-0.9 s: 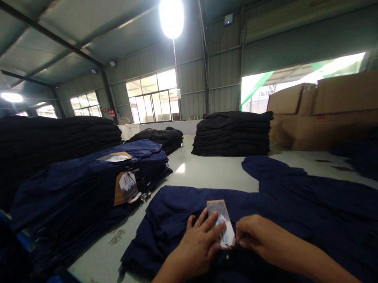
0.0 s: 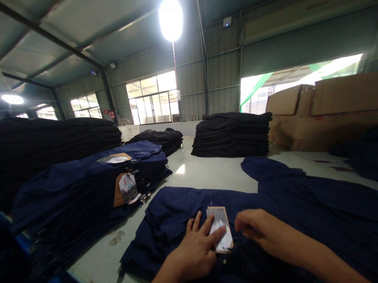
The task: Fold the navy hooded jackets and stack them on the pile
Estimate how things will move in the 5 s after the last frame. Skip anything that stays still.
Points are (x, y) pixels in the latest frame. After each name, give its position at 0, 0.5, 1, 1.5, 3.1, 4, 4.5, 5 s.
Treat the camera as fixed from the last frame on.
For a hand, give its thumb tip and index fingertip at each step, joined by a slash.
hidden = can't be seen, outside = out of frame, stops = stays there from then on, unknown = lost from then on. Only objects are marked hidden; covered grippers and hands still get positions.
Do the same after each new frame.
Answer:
folded navy jacket with hang tag: (216, 230) (212, 231) (211, 229) (211, 230) (203, 232) (203, 237) (200, 242) (199, 240)
left hand: (210, 259)/(225, 227) (201, 252)/(203, 216) (205, 240)/(200, 217) (208, 249)/(198, 219) outside/(184, 247) outside/(187, 250) outside/(173, 264) (150, 280)/(159, 268)
right hand: (249, 231)/(240, 237) (223, 235)/(215, 210) (226, 241)/(219, 217) (229, 242)/(223, 220) (238, 241)/(217, 226) (243, 233)/(212, 229) (253, 265)/(211, 239) (243, 256)/(209, 235)

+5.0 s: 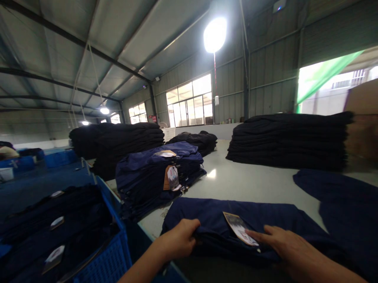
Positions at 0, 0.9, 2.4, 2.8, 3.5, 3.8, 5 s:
folded navy jacket with hang tag: (236, 230) (223, 216) (213, 215) (212, 196) (162, 141) (162, 154) (164, 158)
left hand: (195, 242)/(201, 238) (188, 227)/(192, 225) (191, 256)/(193, 222) (188, 208)/(192, 202) (144, 147)/(149, 145) (140, 162)/(150, 154) (143, 163)/(138, 157)
right hand: (286, 262)/(246, 231) (257, 224)/(230, 212) (245, 216)/(227, 211) (243, 191)/(227, 181) (181, 137)/(173, 133) (179, 147)/(171, 145) (176, 148)/(174, 148)

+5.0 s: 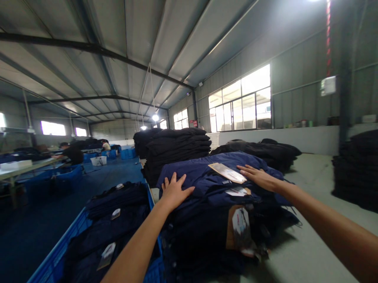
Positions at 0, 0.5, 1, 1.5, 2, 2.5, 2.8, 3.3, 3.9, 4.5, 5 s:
folded navy jacket with hang tag: (216, 177) (212, 170) stops
left hand: (193, 188)/(185, 175) (209, 197)/(221, 176) (291, 254)/(319, 234) unknown

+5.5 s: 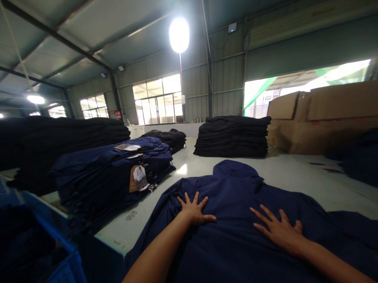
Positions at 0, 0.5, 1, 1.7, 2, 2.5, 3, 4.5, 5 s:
navy hooded jacket: (230, 233) (224, 217) (220, 203) (221, 205) (217, 206) (218, 203) (216, 210) (212, 212) (215, 209)
left hand: (217, 218)/(207, 197) (214, 196)/(207, 188) (213, 200)/(206, 188) (203, 196)/(202, 191) (202, 203)/(200, 196) (206, 194)/(199, 184) (203, 194)/(197, 185) (164, 198)/(165, 195) (170, 188)/(168, 184)
right hand: (254, 223)/(252, 209) (231, 196)/(229, 186) (217, 200)/(217, 190) (227, 190)/(222, 187) (225, 192)/(213, 191) (206, 192)/(207, 183) (204, 193)/(206, 185) (187, 202)/(187, 193) (191, 198)/(193, 189)

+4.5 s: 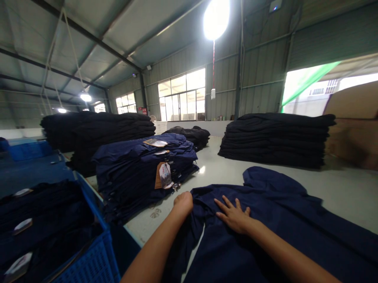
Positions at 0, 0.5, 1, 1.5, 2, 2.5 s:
navy hooded jacket: (260, 240) (260, 235) (263, 239) (270, 242) (273, 244) (281, 244)
left hand: (190, 202)/(190, 198) (196, 191)/(193, 186) (201, 197)/(198, 188) (213, 176)/(222, 185) (218, 189)/(219, 185) (237, 208)/(237, 201)
right hand: (217, 212)/(215, 200) (221, 208)/(221, 197) (221, 204)/(219, 188) (229, 204)/(223, 192) (271, 198)/(266, 198) (269, 239)/(254, 228)

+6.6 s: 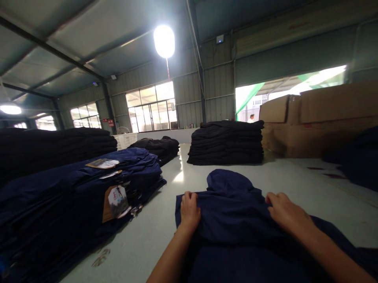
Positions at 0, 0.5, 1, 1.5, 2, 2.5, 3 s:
navy hooded jacket: (239, 240) (230, 237) (240, 252) (224, 254) (222, 253) (223, 253) (225, 255)
left hand: (196, 207)/(198, 199) (229, 234)/(220, 207) (228, 238)/(218, 212) (202, 238)/(199, 217) (214, 246)/(204, 210) (209, 227)/(207, 212) (208, 224)/(202, 210)

